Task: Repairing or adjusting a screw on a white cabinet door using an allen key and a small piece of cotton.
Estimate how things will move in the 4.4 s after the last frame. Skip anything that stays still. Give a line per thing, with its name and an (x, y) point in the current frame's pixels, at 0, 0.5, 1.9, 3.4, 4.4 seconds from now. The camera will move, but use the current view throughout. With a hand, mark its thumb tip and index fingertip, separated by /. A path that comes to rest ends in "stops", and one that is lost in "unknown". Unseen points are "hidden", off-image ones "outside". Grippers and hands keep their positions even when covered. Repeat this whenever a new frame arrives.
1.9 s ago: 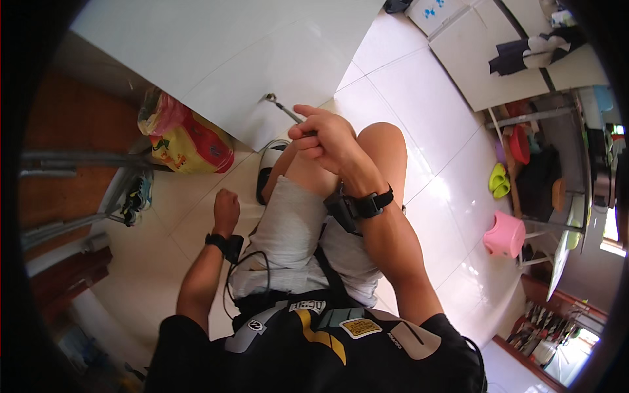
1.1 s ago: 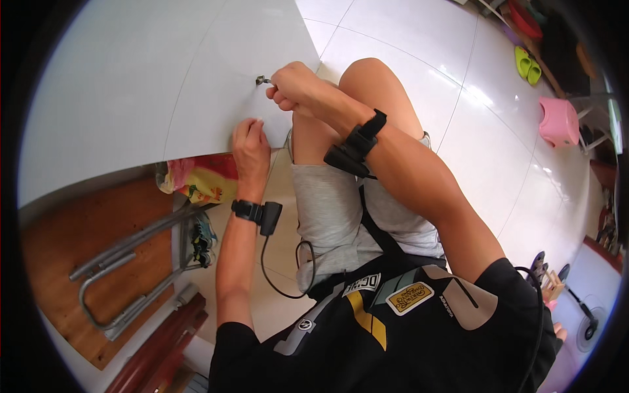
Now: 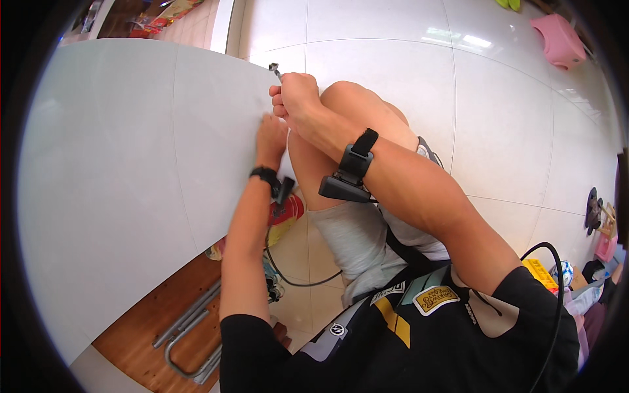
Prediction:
grey-green toothbrush with black grip: (279, 76) (262, 99) (238, 105) (213, 182) (218, 214)
small white cotton wad: hidden hidden hidden (216, 220) (256, 245)
left hand: (285, 124)/(282, 123) (309, 239)/(310, 238) (297, 208)/(299, 209) (227, 230)/(223, 229) (263, 247)/(260, 249)
right hand: (286, 83)/(281, 81) (261, 115)/(260, 115) (254, 109)/(249, 118) (249, 185)/(224, 178) (255, 215)/(221, 213)

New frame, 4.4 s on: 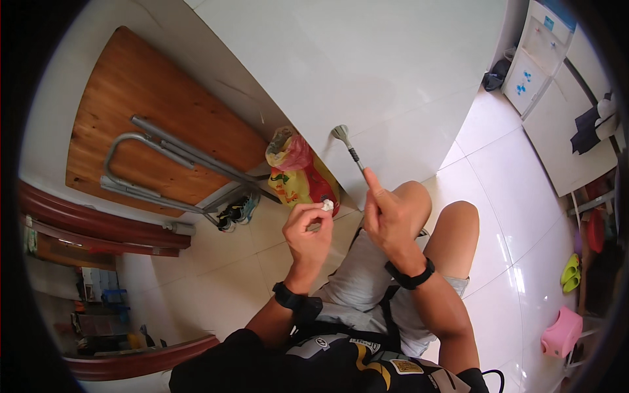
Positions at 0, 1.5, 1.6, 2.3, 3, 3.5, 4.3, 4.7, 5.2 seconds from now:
grey-green toothbrush with black grip: (358, 162) (376, 155) (379, 150) (419, 141) (428, 133) (376, 149) (393, 138) (408, 128) (374, 142)
left hand: (328, 213)/(327, 211) (320, 203)/(314, 196) (321, 203)/(315, 196) (330, 203)/(327, 199) (331, 200)/(329, 197) (333, 198)/(331, 198) (329, 204)/(326, 205) (332, 203)/(330, 205) (326, 208)/(325, 209)
right hand: (369, 197)/(367, 167) (390, 187)/(388, 162) (390, 187)/(390, 161) (408, 177)/(410, 157) (417, 170)/(422, 147) (392, 178)/(399, 155) (394, 174)/(400, 151) (400, 168)/(403, 146) (386, 182)/(391, 153)

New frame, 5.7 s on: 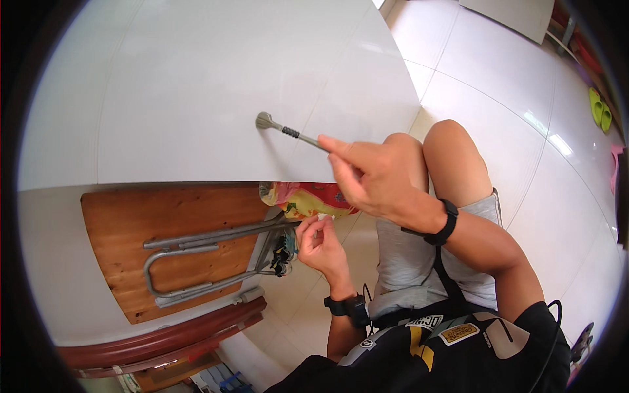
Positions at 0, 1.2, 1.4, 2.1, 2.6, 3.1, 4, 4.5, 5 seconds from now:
grey-green toothbrush with black grip: (300, 137) (200, 45) (179, 29) (250, 57) (339, 147) (384, 182) (313, 135) (254, 124) (227, 163)
small white cotton wad: (323, 216) (307, 235) (305, 236) (296, 230) (128, 127) (188, 159) (273, 200) (313, 243) (311, 234)
left hand: (325, 218)/(325, 221) (310, 235)/(308, 238) (309, 237)/(307, 240) (301, 232)/(298, 236) (142, 142)/(128, 144) (209, 8)/(213, 3) (284, 203)/(281, 207) (319, 246)/(316, 249) (318, 235)/(313, 237)
right hand: (339, 157)/(324, 138) (263, 76)/(230, 46) (242, 84)/(193, 57) (307, 90)/(277, 65) (375, 172)/(364, 153) (409, 200)/(402, 185) (359, 164)/(341, 146) (302, 155)/(272, 137) (272, 172)/(234, 163)

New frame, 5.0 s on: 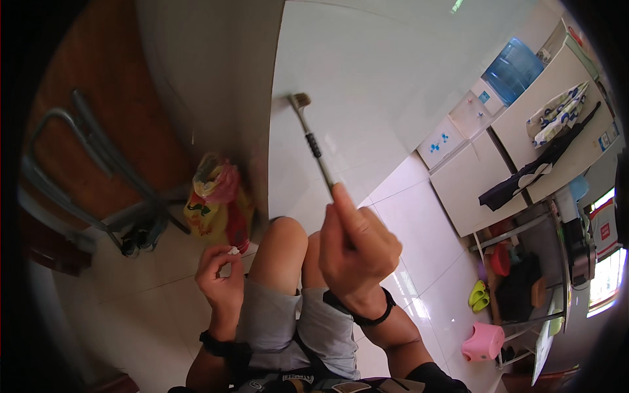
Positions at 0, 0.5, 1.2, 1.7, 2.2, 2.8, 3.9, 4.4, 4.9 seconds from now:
grey-green toothbrush with black grip: (318, 157) (390, 125) (422, 124) (392, 111) (473, 99) (485, 95) (443, 129) (378, 208) (398, 216)
small white cotton wad: (234, 252) (228, 246) (237, 239) (238, 240) (231, 239) (237, 241) (297, 224) (294, 231) (292, 236)
left hand: (238, 257)/(236, 256) (232, 252)/(230, 251) (239, 246)/(237, 246) (241, 244)/(238, 244) (232, 245)/(230, 246) (237, 248)/(234, 249) (296, 233)/(295, 232) (422, 117)/(424, 118) (406, 140)/(404, 142)
right hand: (338, 200)/(345, 174) (383, 178)/(390, 155) (413, 167)/(420, 151) (403, 155)/(412, 138) (469, 127)/(471, 118) (480, 121)/(481, 112) (436, 158)/(438, 148) (383, 226)/(383, 218) (396, 240)/(397, 231)

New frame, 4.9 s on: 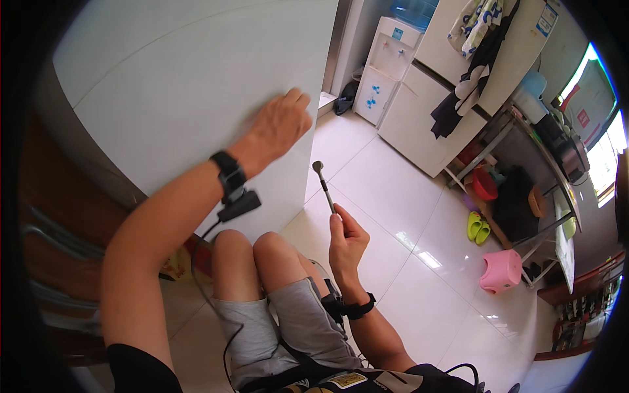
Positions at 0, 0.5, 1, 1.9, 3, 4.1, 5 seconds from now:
grey-green toothbrush with black grip: (326, 191) (250, 156) (248, 160) (302, 173) (227, 162) (151, 181) (169, 132)
small white cotton wad: (228, 252) (231, 257) (200, 268) hidden (187, 287) (194, 290) (192, 286)
left hand: (298, 114)/(295, 118) (227, 264)/(234, 259) (204, 275)/(206, 273) (288, 115)/(295, 115) (190, 292)/(189, 292) (198, 293)/(196, 293) (196, 291)/(194, 291)
right hand: (333, 216)/(333, 206) (266, 195)/(265, 176) (265, 202)/(262, 179) (306, 197)/(303, 187) (235, 219)/(232, 186) (185, 228)/(162, 204) (194, 186)/(190, 158)

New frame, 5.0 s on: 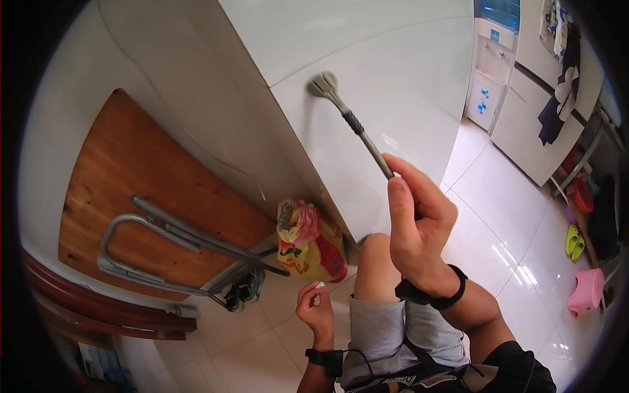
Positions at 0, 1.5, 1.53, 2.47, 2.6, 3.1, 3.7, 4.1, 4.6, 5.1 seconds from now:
grey-green toothbrush with black grip: (362, 135) (397, 240) (398, 240) (382, 231) (381, 232) (366, 252) (371, 248) (391, 233) (422, 193) (423, 193)
small white cotton wad: (320, 285) (364, 190) (365, 197) (319, 308) (323, 303) (337, 305) (329, 304) (333, 300) (339, 293) (332, 287)
left hand: (323, 290)/(321, 289) (363, 208)/(370, 205) (362, 216)/(369, 213) (318, 316)/(318, 316) (323, 308)/(324, 308) (337, 311)/(338, 310) (331, 308)/(330, 307) (335, 304)/(334, 304) (342, 296)/(341, 297) (336, 290)/(333, 293)
right hand: (392, 189)/(388, 162) (411, 263)/(401, 259) (411, 262)/(401, 258) (402, 246)/(390, 242) (392, 257)/(382, 258) (384, 268)/(379, 278) (387, 265)/(378, 262) (402, 249)/(390, 255) (426, 220)/(413, 223) (432, 210)/(421, 211)

